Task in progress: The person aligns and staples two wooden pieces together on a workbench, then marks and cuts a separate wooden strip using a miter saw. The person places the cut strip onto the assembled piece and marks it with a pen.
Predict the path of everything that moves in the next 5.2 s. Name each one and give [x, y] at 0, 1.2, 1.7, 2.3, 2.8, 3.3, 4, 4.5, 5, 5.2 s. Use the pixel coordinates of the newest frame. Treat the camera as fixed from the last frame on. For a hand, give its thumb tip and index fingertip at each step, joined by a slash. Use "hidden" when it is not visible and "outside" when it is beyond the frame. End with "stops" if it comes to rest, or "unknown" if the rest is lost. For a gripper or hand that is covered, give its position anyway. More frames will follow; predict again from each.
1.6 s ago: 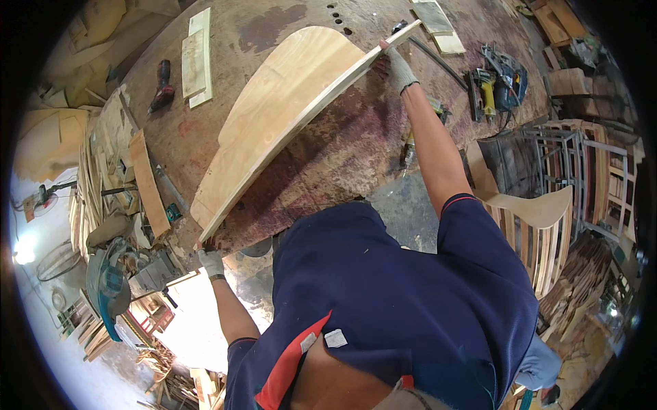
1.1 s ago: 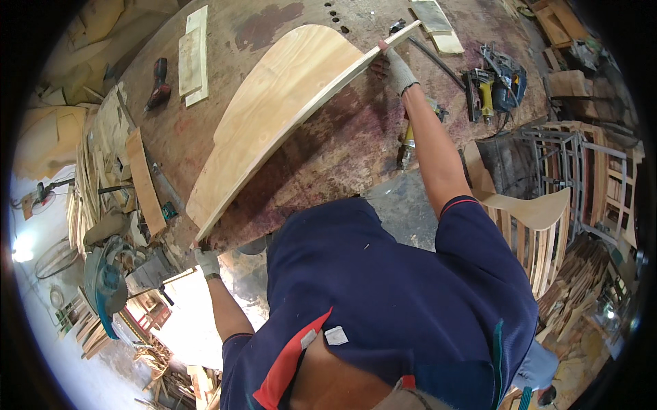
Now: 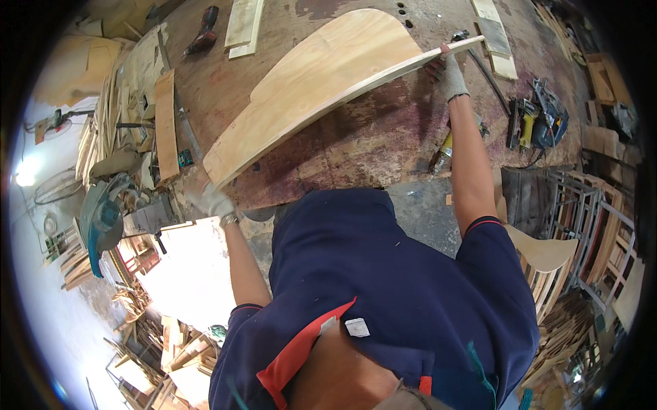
long wooden plank with grey end: [334, 105] [319, 113] [318, 113] [316, 116] [314, 117] [330, 105] [350, 86] stops
blue and silver pen: hidden hidden hidden [356, 111] [381, 60] [443, 14] [437, 49] [435, 49] [435, 46] [458, 24]
blue pen cap: hidden hidden hidden hidden [349, 108] [348, 119] [344, 134] stops
left hand: [209, 173]/[194, 177] [343, 100]/[341, 90] [366, 101]/[342, 86] [349, 101]/[341, 94] [348, 97]/[339, 93] [355, 108]/[342, 106] [351, 123]/[339, 117] stops
right hand: [444, 44]/[432, 55] [409, 58]/[409, 39] [446, 37]/[443, 22] [348, 103]/[353, 117] [393, 63]/[385, 58] [437, 16]/[433, 19] [428, 51]/[444, 58] [427, 51]/[443, 59] [428, 48]/[442, 55] [451, 18]/[446, 21]

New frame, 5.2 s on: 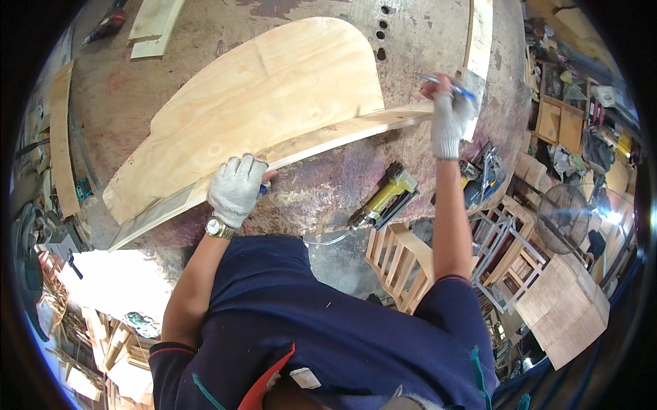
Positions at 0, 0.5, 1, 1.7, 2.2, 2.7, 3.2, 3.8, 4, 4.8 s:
long wooden plank with grey end: [282, 154] [278, 161] [273, 244] [127, 404] [120, 315] [104, 278] [74, 249] [71, 255] stops
blue and silver pen: [448, 86] [352, 156] hidden hidden [105, 318] [93, 275] [96, 262] [73, 312] [72, 312] [80, 307]
blue pen cap: [263, 189] [254, 195] [166, 285] [193, 350] [204, 338] [112, 328] [60, 263] [70, 286] [70, 290] [78, 299]
left hand: [271, 173]/[259, 166] [261, 184]/[257, 171] [159, 274]/[142, 271] [184, 348]/[179, 343] [196, 338]/[190, 333] [104, 329]/[99, 316] [54, 261]/[55, 247] [71, 287]/[69, 283] [71, 290]/[69, 288] [80, 303]/[79, 299]
right hand: [444, 77]/[434, 74] [344, 135]/[338, 140] [437, 216]/[395, 178] unknown

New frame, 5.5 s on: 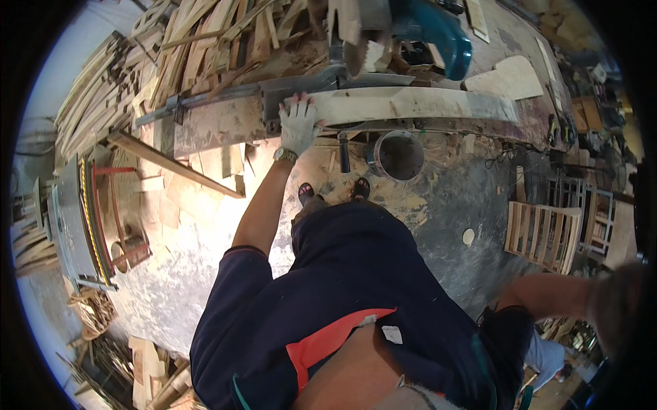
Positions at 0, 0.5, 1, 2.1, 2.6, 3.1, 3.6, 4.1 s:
long wooden plank with grey end: [409, 104] [400, 100] [398, 100] [402, 100] [392, 102] [328, 99] [319, 99] [316, 98]
miter saw head with teal handle: [395, 31] [395, 31] [395, 31] [393, 47] [384, 59] [378, 76] [382, 80] [381, 81]

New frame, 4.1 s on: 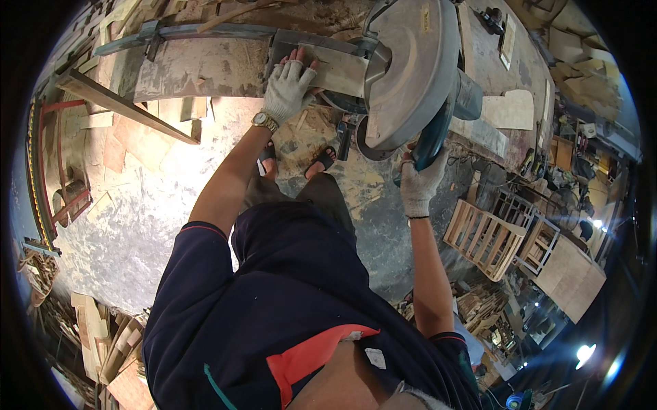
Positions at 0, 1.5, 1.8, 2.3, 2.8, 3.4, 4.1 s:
long wooden plank with grey end: [347, 75] [480, 130] [475, 144] [475, 144] [442, 112] [437, 128] [503, 159]
miter saw head with teal handle: [419, 82] [413, 87] [405, 77] [465, 53] [482, 39] stops
short wooden block: hidden hidden hidden [322, 63] [247, 160] [328, 187] [422, 143]
left hand: [315, 89]/[318, 61] [315, 94]/[316, 67] [313, 89]/[314, 63] [289, 78]/[300, 58] [233, 173]/[224, 181] [318, 205]/[301, 216] [415, 148]/[394, 151]
right hand: [408, 155]/[430, 136] [398, 161]/[423, 141] [386, 151]/[412, 134] [484, 106]/[487, 99] [425, 118]/[412, 119] [414, 126]/[405, 127] [496, 164]/[490, 165]

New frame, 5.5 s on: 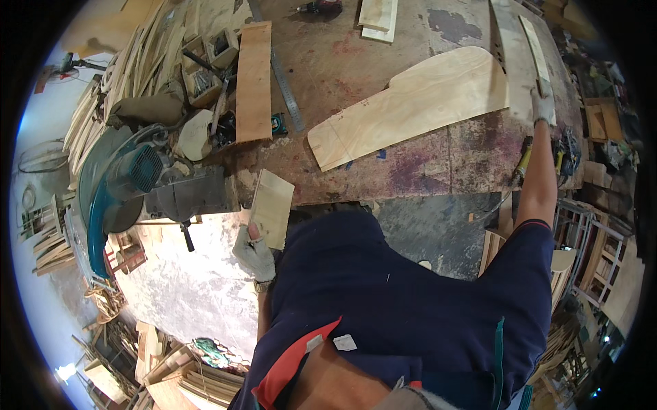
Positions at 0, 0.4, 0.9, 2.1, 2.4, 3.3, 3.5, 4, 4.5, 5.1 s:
curved plywood panel: [416, 106] [415, 102] [430, 122] [438, 137] [439, 138] [442, 141] [438, 145] [437, 131] [439, 139] [443, 147]
short wooden block: [271, 209] [260, 214] [214, 155] [195, 137] stops
pale board with blue stain: [385, 27] [385, 27] [385, 27] [394, 7] [391, 5] [325, 160] [323, 159] [310, 147] [299, 149] [299, 149]
small tan wooden board: [375, 13] [375, 13] [375, 13] [375, 13] [375, 13] [375, 13] [375, 13] [375, 13] [363, 32] [380, 112]
left hand: [249, 223]/[254, 239] [252, 232]/[257, 234] [204, 174]/[209, 171] [387, 49]/[353, 31] [385, 44]/[354, 21] [278, 216]/[274, 207] [286, 206]/[277, 200] [302, 149]/[280, 137] [377, 61]/[349, 49] [338, 159]/[338, 145]
right hand: [525, 88]/[530, 88] [350, 141]/[341, 109] [370, 188]/[353, 155] [385, 206]/[382, 208] [384, 208]/[382, 211] [406, 185]/[394, 180] [408, 183]/[396, 176] [400, 174]/[387, 174] [405, 198]/[398, 194] [422, 193]/[414, 194]

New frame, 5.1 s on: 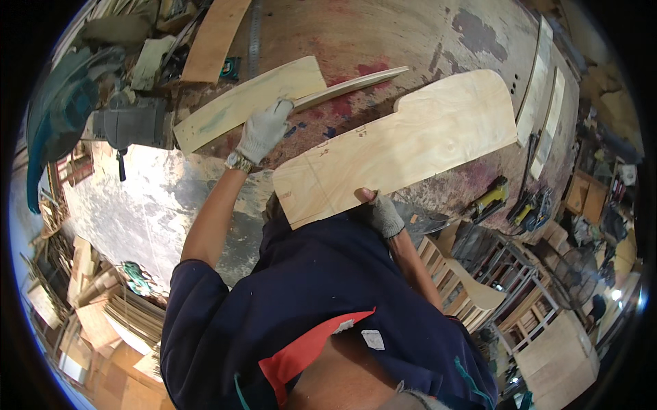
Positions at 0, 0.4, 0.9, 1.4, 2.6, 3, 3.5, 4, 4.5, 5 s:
curved plywood panel: [406, 148] [398, 143] [401, 144] [398, 146] [389, 147] [397, 145] [399, 149] [405, 146] [401, 147] [400, 147]
small tan wooden board: [344, 88] [333, 123] [343, 123] [342, 127] [336, 129] [335, 129] [335, 130] [339, 131] [335, 132] [333, 132]
left hand: [285, 122]/[289, 108] [273, 163]/[272, 151] [282, 162]/[283, 153] [286, 164]/[288, 152] [292, 162]/[269, 150] [289, 162]/[269, 146] [290, 160]/[272, 145] [294, 159]/[277, 147] [286, 159]/[271, 152] [286, 158]/[273, 160]
right hand: [362, 188]/[355, 184] [363, 177]/[360, 182] [363, 179]/[361, 181] [358, 188]/[361, 195] [463, 140]/[447, 131] [466, 141]/[453, 134] [467, 150]/[453, 141] stops

